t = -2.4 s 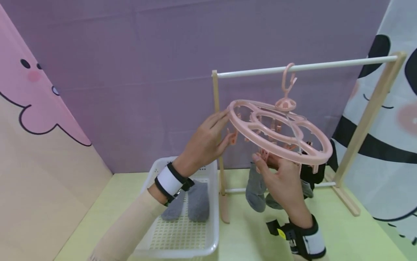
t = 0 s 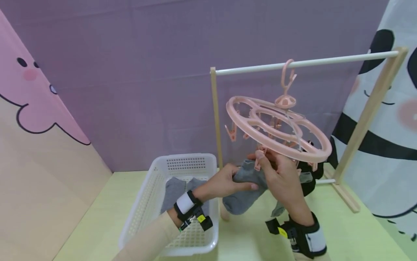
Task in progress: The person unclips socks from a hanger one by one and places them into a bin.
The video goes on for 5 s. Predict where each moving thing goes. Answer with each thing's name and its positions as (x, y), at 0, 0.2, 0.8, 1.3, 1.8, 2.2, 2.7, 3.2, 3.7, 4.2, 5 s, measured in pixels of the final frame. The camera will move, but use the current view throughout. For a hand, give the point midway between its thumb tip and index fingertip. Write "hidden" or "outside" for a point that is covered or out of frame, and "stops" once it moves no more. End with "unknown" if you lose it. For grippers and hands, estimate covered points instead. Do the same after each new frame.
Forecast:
gray ankle sock: (245, 191) (244, 191) (246, 191) (245, 191) (233, 182) (220, 173) (207, 176) (200, 180) (202, 187) (200, 192) (202, 196)
left hand: (249, 189) (253, 188) (257, 188) (256, 185) (244, 176) (228, 165) (214, 164) (205, 166) (205, 175) (203, 177) (199, 181)
right hand: (256, 154) (255, 153) (259, 149) (261, 147) (261, 146) (261, 148) (259, 151) (260, 151) (257, 156) stops

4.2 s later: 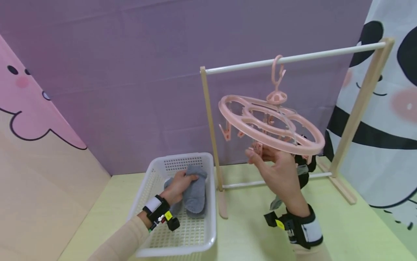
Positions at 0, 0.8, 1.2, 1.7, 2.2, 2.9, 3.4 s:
gray ankle sock: (195, 191) (198, 195) (196, 198) (192, 204) stops
left hand: (200, 177) (196, 180) (196, 185) (195, 188) (189, 187) (243, 147) (255, 138)

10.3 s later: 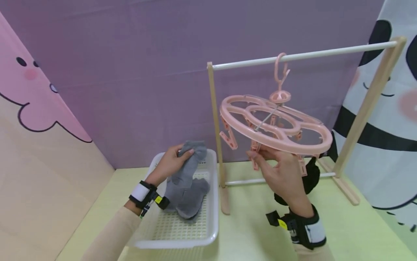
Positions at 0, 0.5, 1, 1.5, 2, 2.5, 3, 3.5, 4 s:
gray ankle sock: (186, 168) (181, 174) (177, 182) (173, 191) (173, 193) (173, 193) hidden hidden hidden
left hand: (192, 154) (188, 156) (182, 163) (179, 174) (176, 181) (190, 149) (233, 143) (264, 140) (259, 142)

